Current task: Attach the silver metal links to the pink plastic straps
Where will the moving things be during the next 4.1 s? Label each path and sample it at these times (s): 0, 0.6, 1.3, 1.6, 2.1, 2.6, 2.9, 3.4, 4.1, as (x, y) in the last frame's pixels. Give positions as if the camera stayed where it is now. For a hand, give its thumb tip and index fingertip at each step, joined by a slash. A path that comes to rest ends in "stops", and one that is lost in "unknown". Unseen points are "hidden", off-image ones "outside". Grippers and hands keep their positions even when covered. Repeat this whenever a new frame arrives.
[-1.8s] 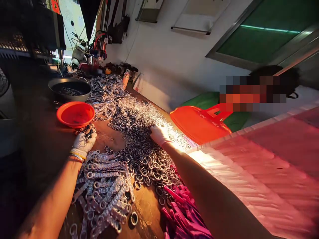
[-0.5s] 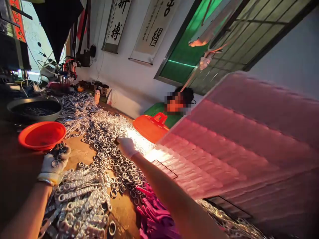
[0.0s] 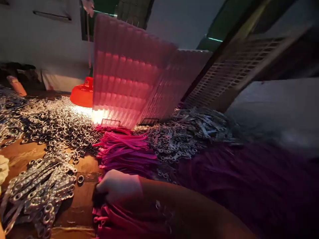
handful of silver metal rings: hidden (69, 126) (152, 195) (158, 210) (152, 211) (133, 205) (129, 199) (159, 199) (153, 201)
small bunch of silver metal rings: (98, 194) (159, 148) (168, 183) (166, 196) (161, 205) (174, 194) (160, 192) (174, 204) (160, 198)
right hand: (87, 204)/(88, 198) (165, 149)/(161, 148) (171, 189)/(157, 175) (164, 194)/(154, 186) (168, 210)/(163, 211) (172, 195)/(162, 190) (166, 200)/(159, 198) (171, 204)/(166, 208) (167, 202)/(161, 202)

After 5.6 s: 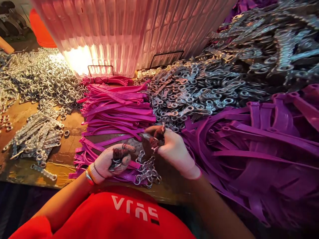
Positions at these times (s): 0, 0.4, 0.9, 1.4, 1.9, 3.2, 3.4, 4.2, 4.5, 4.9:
handful of silver metal rings: (117, 161) (113, 164) (110, 161) (117, 164) (119, 162) (125, 159) (119, 161) (122, 161) (120, 163) (121, 164)
small bunch of silver metal rings: (158, 139) (136, 149) (134, 151) (136, 157) (134, 159) (139, 155) (139, 155) (140, 152) (139, 154) (138, 159)
left hand: (128, 150)/(133, 149) (126, 152)/(132, 154) (120, 145)/(122, 155) (128, 152)/(127, 157) (125, 147)/(126, 153) (128, 157)/(129, 160) (131, 152)/(128, 157) (131, 155)/(129, 160) (129, 155)/(126, 160) (130, 155)/(129, 160)
right hand: (151, 140)/(148, 134) (126, 147)/(125, 148) (123, 151)/(123, 145) (137, 159)/(130, 158) (134, 160)/(132, 161) (144, 159)/(141, 159) (143, 159)/(138, 157) (142, 156)/(135, 148) (145, 159)/(140, 158) (143, 161)/(143, 162)

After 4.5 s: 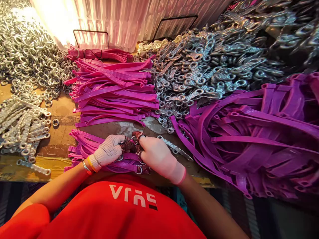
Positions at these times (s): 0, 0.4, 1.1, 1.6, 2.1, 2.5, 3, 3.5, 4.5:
handful of silver metal rings: (120, 154) (121, 155) (119, 160) (119, 161) (121, 167) (137, 134) (132, 152) (99, 171) (105, 170)
small bunch of silver metal rings: (139, 143) (138, 148) (163, 128) (143, 150) (141, 154) (164, 138) (160, 143) (139, 158) (127, 150)
pink plastic strap: hidden hidden hidden hidden hidden (114, 123) (109, 127) (118, 135) (119, 151)
left hand: (130, 145)/(126, 151) (130, 146)/(130, 151) (135, 151)/(138, 149) (131, 144)/(127, 153) (140, 155)/(131, 158) (142, 133)/(143, 133) (139, 149)/(145, 147) (114, 152)/(118, 158) (123, 152)/(117, 158)
right hand: (146, 148)/(139, 147) (144, 150)/(143, 151) (162, 129)/(152, 123) (138, 147)/(129, 139) (143, 155)/(142, 159) (156, 137)/(150, 133) (152, 138)/(141, 136) (124, 156)/(125, 164) (131, 155)/(132, 159)

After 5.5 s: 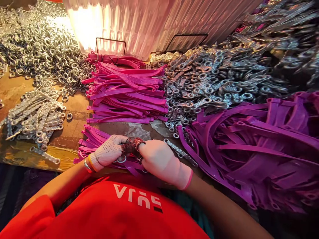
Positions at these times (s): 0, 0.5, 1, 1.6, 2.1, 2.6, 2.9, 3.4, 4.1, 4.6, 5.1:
handful of silver metal rings: (122, 157) (90, 144) (102, 138) (114, 131) (115, 128) (113, 128) hidden hidden hidden hidden hidden
small bunch of silver metal rings: (140, 147) (158, 151) (154, 146) (149, 141) (132, 124) (128, 122) (132, 124) (147, 132) (146, 130) (137, 124) (136, 122)
pink plastic strap: (126, 151) (121, 142) (106, 139) hidden hidden hidden hidden hidden hidden hidden hidden
pink plastic strap: hidden hidden hidden hidden hidden hidden hidden (125, 121) (128, 121) (120, 122) (113, 122)
left hand: (140, 146)/(131, 154) (110, 135)/(108, 135) unknown
right hand: (144, 151)/(143, 153) (159, 148)/(158, 146) (179, 122)/(180, 120) (149, 142)/(141, 134) (138, 126)/(133, 125) (131, 126)/(129, 127) (137, 128)/(132, 127) (147, 134)/(139, 131) (146, 132)/(142, 130) (140, 129)/(133, 124) (133, 126)/(127, 121)

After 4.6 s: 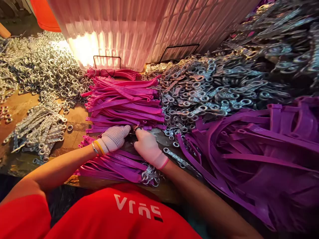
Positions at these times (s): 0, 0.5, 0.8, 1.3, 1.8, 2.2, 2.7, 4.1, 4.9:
handful of silver metal rings: hidden hidden (118, 146) (118, 154) (110, 137) (97, 130) (102, 159) hidden (117, 157)
small bunch of silver metal rings: (136, 133) (134, 133) (138, 140) (139, 149) (122, 100) (133, 149) (135, 142) (152, 166) (164, 134)
pink plastic strap: (119, 133) (111, 133) (110, 137) (111, 142) (117, 154) hidden hidden hidden hidden
pink plastic strap: hidden hidden hidden hidden (113, 104) (109, 125) (113, 154) (116, 156) (118, 162)
left hand: (124, 135)/(129, 131) (119, 137)/(124, 133) (129, 142)/(128, 143) (136, 146)/(132, 148) (120, 123)/(119, 123) (104, 114)/(111, 115) (119, 138)/(116, 149) (91, 161)/(96, 155) (132, 145)/(129, 150)
right hand: (139, 139)/(132, 133) (131, 136)/(125, 131) (136, 143)/(127, 133) (136, 151)/(139, 152) (124, 102)/(123, 101) (129, 148)/(129, 149) (137, 146)/(128, 145) (162, 167)/(158, 168) (159, 134)/(151, 125)

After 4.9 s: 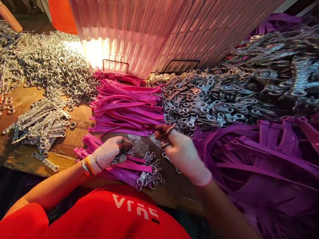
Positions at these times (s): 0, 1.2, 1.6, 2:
handful of silver metal rings: (120, 156) hidden (118, 168) (122, 161)
small bunch of silver metal rings: (165, 137) (144, 148) (136, 157) (137, 156)
left hand: (135, 145)/(131, 150) (131, 177)/(147, 171) (129, 152)/(130, 154) (129, 155)/(126, 159)
right hand: (161, 137)/(154, 128) (139, 146)/(136, 141) (133, 160)/(127, 147) (140, 158)/(130, 148)

